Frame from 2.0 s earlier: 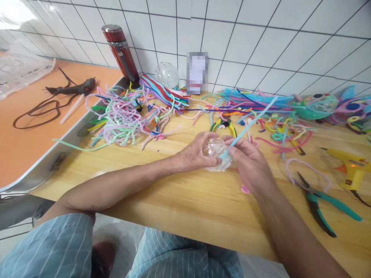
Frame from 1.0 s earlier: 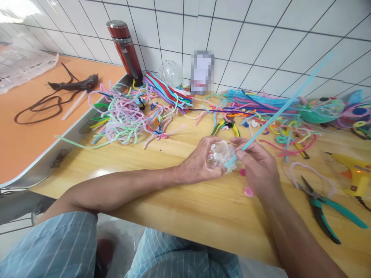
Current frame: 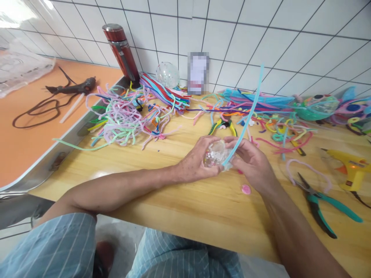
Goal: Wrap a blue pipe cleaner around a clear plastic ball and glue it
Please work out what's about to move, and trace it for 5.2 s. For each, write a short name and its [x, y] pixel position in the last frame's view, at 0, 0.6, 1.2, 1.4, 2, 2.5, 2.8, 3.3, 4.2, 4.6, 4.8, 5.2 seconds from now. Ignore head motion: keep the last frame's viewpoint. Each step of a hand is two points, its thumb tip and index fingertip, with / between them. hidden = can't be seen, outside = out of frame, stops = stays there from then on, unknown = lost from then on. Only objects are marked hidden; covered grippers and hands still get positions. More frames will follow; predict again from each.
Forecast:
light blue pipe cleaner: [249, 118] [261, 121] [247, 126] [268, 104] [259, 114] [252, 119] [249, 118] [249, 126] [246, 127] [231, 134] [232, 132] [236, 128]
left hand: [221, 170]/[223, 140] [220, 169]/[222, 141] [219, 170]/[223, 141] [220, 170]/[223, 141] [221, 170]/[223, 142] [221, 171]/[224, 143] [221, 171]/[225, 142] [221, 169]/[229, 141] [219, 175]/[231, 143] [223, 174]/[227, 141] [225, 169]/[221, 143] [222, 174]/[230, 141]

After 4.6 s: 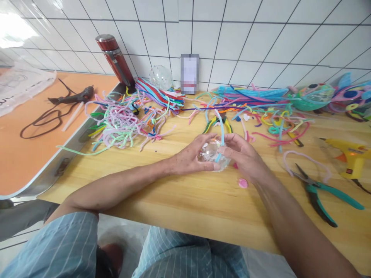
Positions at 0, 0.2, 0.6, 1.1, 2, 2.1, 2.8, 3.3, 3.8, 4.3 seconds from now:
light blue pipe cleaner: [223, 130] [224, 127] [227, 123] [241, 116] [248, 109] [230, 109] [230, 112] [232, 109] [236, 128] [254, 109]
left hand: [217, 169]/[221, 136] [219, 164]/[216, 140] [217, 169]/[223, 136] [217, 171]/[222, 139] [216, 164]/[217, 133] [216, 163]/[216, 133] [214, 160]/[217, 132] [220, 161]/[223, 134] [220, 163]/[224, 137] [216, 163]/[221, 134]
right hand: [217, 148]/[219, 141] [215, 149]/[217, 141] [218, 147]/[220, 139] [224, 141]/[226, 143] [218, 160]/[217, 138] [215, 160]/[216, 138] [215, 159]/[215, 136] [214, 153]/[214, 140] [215, 144]/[217, 142] [215, 144]/[216, 137]

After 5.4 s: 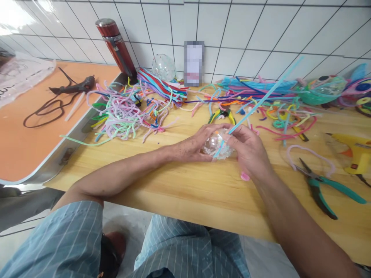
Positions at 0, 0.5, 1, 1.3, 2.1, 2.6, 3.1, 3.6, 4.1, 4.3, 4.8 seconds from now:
clear plastic ball: [220, 144] [219, 145] [217, 143] [215, 138] [218, 142] [220, 143] [217, 142] stops
light blue pipe cleaner: [258, 105] [259, 107] [234, 112] [304, 90] [227, 206] [228, 211] [222, 211] [221, 210] [219, 211] [220, 211] [218, 214]
left hand: [215, 162]/[230, 127] [219, 163]/[228, 128] [219, 161]/[222, 126] [219, 155]/[217, 122] [217, 149]/[223, 126] [219, 154]/[225, 128] [217, 147]/[223, 122] [217, 149]/[223, 125] [218, 153]/[223, 127] [216, 146]/[223, 128] [216, 146]/[221, 127]
right hand: [221, 135]/[223, 131] [224, 133]/[224, 132] [226, 135]/[226, 127] [220, 140]/[218, 123] [216, 152]/[221, 127] [216, 155]/[220, 129] [216, 156]/[221, 128] [216, 156]/[221, 127] [212, 154]/[224, 124] stops

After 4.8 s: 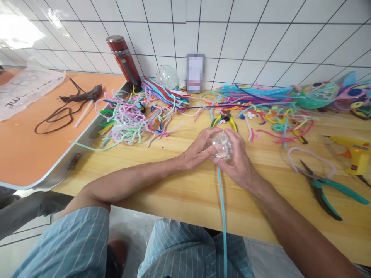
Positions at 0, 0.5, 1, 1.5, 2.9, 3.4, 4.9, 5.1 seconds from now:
clear plastic ball: [220, 146] [220, 147] [220, 148] [220, 147] [219, 143] [217, 138] [222, 140] [220, 139]
light blue pipe cleaner: [224, 216] [226, 217] [228, 216] [228, 215] [229, 218] [228, 217] [285, 212] [281, 210]
left hand: [220, 149]/[224, 131] [220, 153]/[225, 132] [220, 155]/[225, 134] [219, 148]/[222, 134] [223, 149]/[225, 128] [222, 138]/[218, 125] [228, 158]/[228, 129] [226, 154]/[227, 128]
right hand: [213, 157]/[225, 129] [212, 159]/[225, 130] [218, 157]/[223, 131] [219, 155]/[223, 130] [216, 153]/[221, 126] [212, 151]/[224, 124] [221, 139]/[218, 131] [224, 138]/[220, 130]

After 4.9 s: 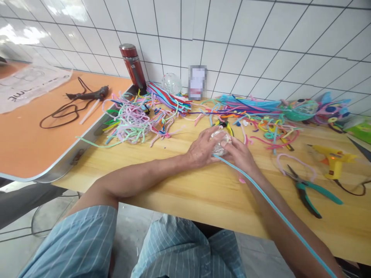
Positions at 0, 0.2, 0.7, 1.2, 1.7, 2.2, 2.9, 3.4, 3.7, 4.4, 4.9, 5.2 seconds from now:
light blue pipe cleaner: [274, 207] [270, 205] [266, 123] [274, 155] [271, 145] [264, 135] [261, 131] [256, 127] [256, 126] [269, 134] [260, 131] [268, 131]
right hand: [220, 142]/[217, 135] [222, 141]/[218, 134] [225, 151]/[222, 136] [226, 152]/[226, 136] [228, 152]/[229, 137] [224, 147]/[226, 144] [224, 147]/[228, 145] [223, 147]/[229, 144] [222, 147]/[230, 142] [233, 149]/[239, 137] [224, 153]/[230, 141] [221, 148]/[224, 142]

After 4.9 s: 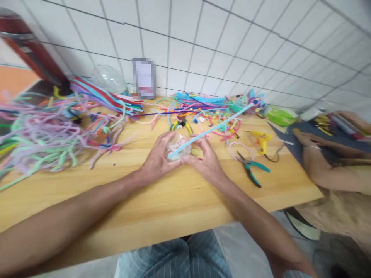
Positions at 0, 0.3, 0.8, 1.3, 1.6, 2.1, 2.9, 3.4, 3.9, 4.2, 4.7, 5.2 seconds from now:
light blue pipe cleaner: [213, 128] [218, 129] [212, 131] [211, 127] [209, 126] [212, 129] [212, 136] [210, 129] [200, 131] [199, 134] [206, 127] [206, 124]
left hand: [186, 159]/[179, 133] [188, 161]/[182, 134] [189, 163]/[185, 137] stops
right hand: [185, 156]/[189, 142] [181, 151]/[184, 144] [184, 148]/[186, 144] [183, 147]/[186, 139] [178, 153]/[187, 142] [180, 155]/[184, 147] [182, 151]/[186, 149] [180, 150]/[187, 147] [183, 151]/[188, 137] [183, 151]/[186, 136] stops

